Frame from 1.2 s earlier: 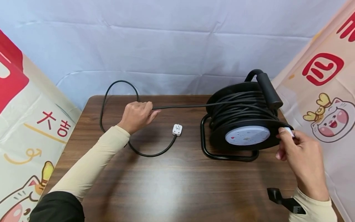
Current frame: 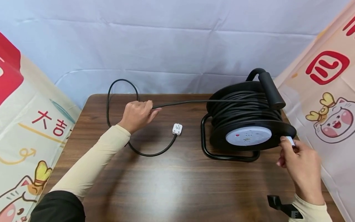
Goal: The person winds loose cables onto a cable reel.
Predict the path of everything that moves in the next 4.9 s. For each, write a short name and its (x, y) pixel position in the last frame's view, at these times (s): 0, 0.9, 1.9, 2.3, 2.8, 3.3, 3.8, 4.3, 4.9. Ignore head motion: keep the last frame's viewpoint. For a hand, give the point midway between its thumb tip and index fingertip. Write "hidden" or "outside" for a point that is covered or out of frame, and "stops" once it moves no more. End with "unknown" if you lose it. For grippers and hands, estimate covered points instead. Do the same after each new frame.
black power cable with white plug: (141, 109) (140, 109) (141, 109) (142, 108) (145, 107) (149, 107) (154, 107) (154, 105) (141, 104)
left hand: (158, 112) (153, 111) (156, 112) (156, 111) (162, 111) (168, 110) (175, 110) (170, 108) (157, 107)
right hand: (286, 144) (281, 148) (273, 152) (270, 153) (262, 155) (255, 155) (246, 154) (242, 154) (230, 154)

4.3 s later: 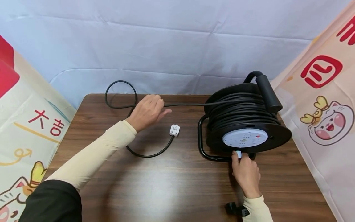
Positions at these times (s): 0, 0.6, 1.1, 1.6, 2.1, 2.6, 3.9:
black power cable with white plug: (151, 105) (138, 105) (138, 105) (134, 105) (132, 106) (133, 106) (130, 109)
left hand: (167, 109) (154, 107) (154, 108) (151, 108) (149, 108) (149, 108) (145, 110)
right hand: (239, 155) (228, 155) (225, 155) (218, 154) (214, 152) (211, 149) (216, 141)

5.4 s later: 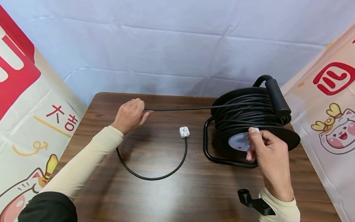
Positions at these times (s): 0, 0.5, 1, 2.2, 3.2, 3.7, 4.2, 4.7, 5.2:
black power cable with white plug: (136, 110) (135, 109) (137, 109) (138, 107) (137, 108) (136, 109) (137, 109) (140, 108) (145, 108)
left hand: (149, 110) (149, 111) (150, 110) (153, 109) (150, 111) (148, 111) (150, 112) (154, 110) (159, 108)
right hand: (252, 134) (260, 135) (268, 135) (279, 138) (290, 143) (287, 149) (285, 151) (279, 154) (275, 155)

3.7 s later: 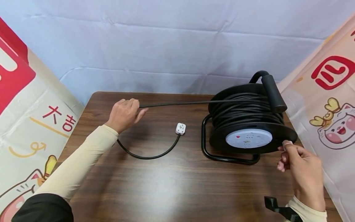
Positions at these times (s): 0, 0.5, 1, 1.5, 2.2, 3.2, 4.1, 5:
black power cable with white plug: (132, 108) (134, 108) (136, 107) (142, 107) (146, 106) stops
left hand: (145, 110) (146, 111) (151, 109) (155, 107) (160, 106) (160, 105) (157, 101) (157, 103)
right hand: (284, 146) (282, 148) (277, 151) (273, 152) (268, 153) (258, 156) (250, 156) (238, 157)

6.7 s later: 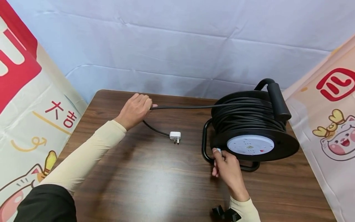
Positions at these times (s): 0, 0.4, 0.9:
black power cable with white plug: (153, 108) (155, 109) (160, 110)

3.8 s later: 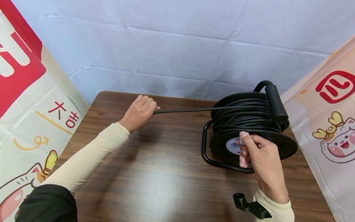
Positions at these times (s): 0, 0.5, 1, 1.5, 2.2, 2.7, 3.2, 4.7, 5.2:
black power cable with white plug: (175, 111) (174, 113) (175, 113) (176, 114) (180, 115) (187, 117) (193, 121) (212, 125) (214, 124)
left hand: (159, 107) (156, 109) (159, 110) (160, 111) (169, 113) (178, 115) (191, 118) (217, 126) (217, 127)
right hand: (245, 141) (260, 141) (265, 142) (267, 142) (276, 144) (285, 147) (287, 151) (278, 159) (291, 157)

